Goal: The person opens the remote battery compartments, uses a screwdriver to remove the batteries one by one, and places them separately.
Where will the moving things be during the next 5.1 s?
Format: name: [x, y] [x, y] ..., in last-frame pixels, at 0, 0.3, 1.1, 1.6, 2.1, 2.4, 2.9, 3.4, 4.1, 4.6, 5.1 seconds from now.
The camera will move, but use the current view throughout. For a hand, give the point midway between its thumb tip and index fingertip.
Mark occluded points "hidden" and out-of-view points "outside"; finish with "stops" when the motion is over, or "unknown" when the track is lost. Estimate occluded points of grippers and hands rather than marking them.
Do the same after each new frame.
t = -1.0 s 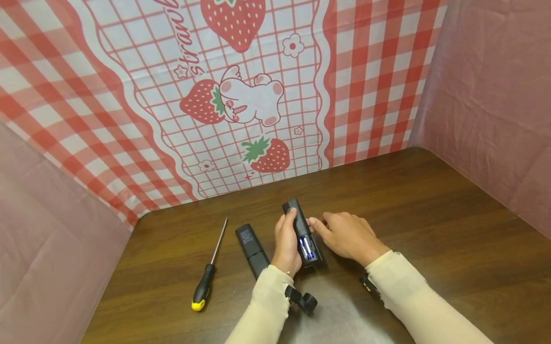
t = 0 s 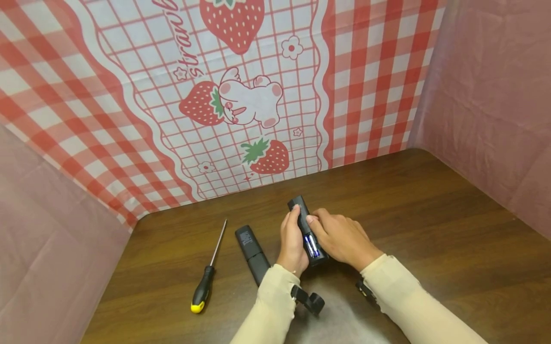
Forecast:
left hand: [307, 206] [310, 206] [309, 205] [311, 204] [312, 206] [312, 206] [306, 212] [292, 218] [276, 227] [267, 235] [255, 237]
right hand: [316, 218] [315, 216] [311, 220] [310, 217] [311, 216] [311, 214] [309, 220] [309, 220] [308, 222] stops

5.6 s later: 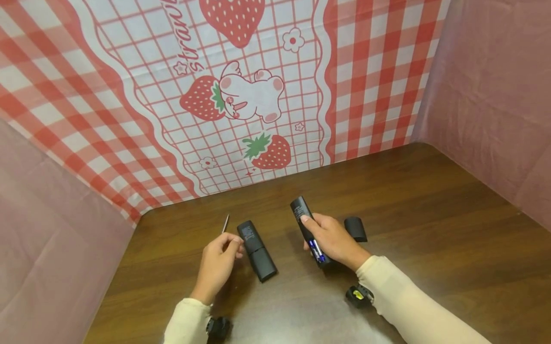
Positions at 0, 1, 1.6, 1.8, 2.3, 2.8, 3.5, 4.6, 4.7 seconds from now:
left hand: [245, 241] [238, 249] [227, 251] [224, 251] [220, 260] [224, 264] [218, 265] [215, 258] [215, 258]

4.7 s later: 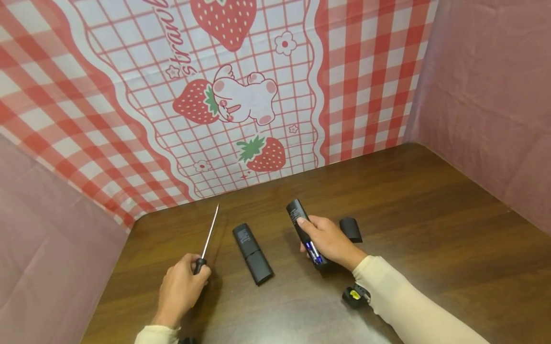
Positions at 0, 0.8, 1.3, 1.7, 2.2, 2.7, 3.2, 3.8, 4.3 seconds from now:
black remote with open battery compartment: [305, 232] [307, 232] [309, 230] [315, 224] stops
screwdriver with black and yellow handle: [202, 260] [213, 257] [221, 257] [227, 261] [235, 269] [237, 268] [237, 268] [242, 270] [246, 273]
blue and silver battery: [312, 253] [314, 252] [316, 250] [321, 244] stops
left hand: [210, 262] [221, 258] [230, 256] [239, 260] [247, 267] [247, 269] [247, 268] [250, 271] [254, 274]
right hand: [303, 225] [305, 223] [307, 221] [313, 214] stops

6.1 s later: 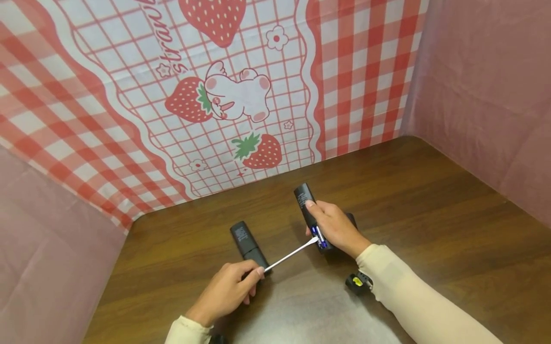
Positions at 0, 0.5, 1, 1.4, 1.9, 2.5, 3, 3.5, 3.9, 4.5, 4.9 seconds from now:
black remote with open battery compartment: [312, 218] [311, 218] [313, 218] [315, 217] [314, 217] [309, 215] [304, 213] [300, 208] stops
screwdriver with black and yellow handle: [263, 271] [263, 273] [265, 271] [268, 270] [268, 269] [265, 267] [262, 263] [259, 256] [260, 253] [265, 253] [266, 251]
left hand: [269, 275] [270, 276] [271, 274] [272, 276] [271, 275] [269, 273] [268, 266] [265, 260] [267, 256] [271, 255] [272, 253]
right hand: [312, 209] [312, 210] [311, 212] [312, 211] [311, 210] [305, 211] [300, 208] [296, 203] stops

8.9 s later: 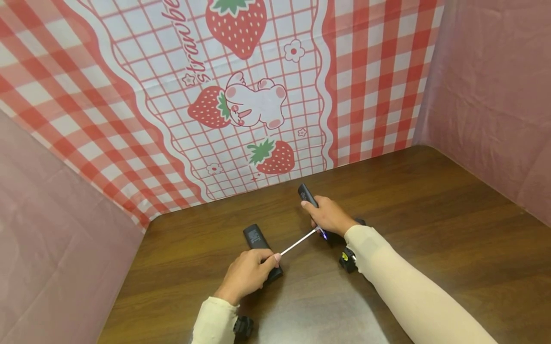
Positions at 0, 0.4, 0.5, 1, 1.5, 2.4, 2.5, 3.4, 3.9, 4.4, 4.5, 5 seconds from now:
blue and silver battery: [323, 233] [322, 237] [316, 246] [284, 271] stops

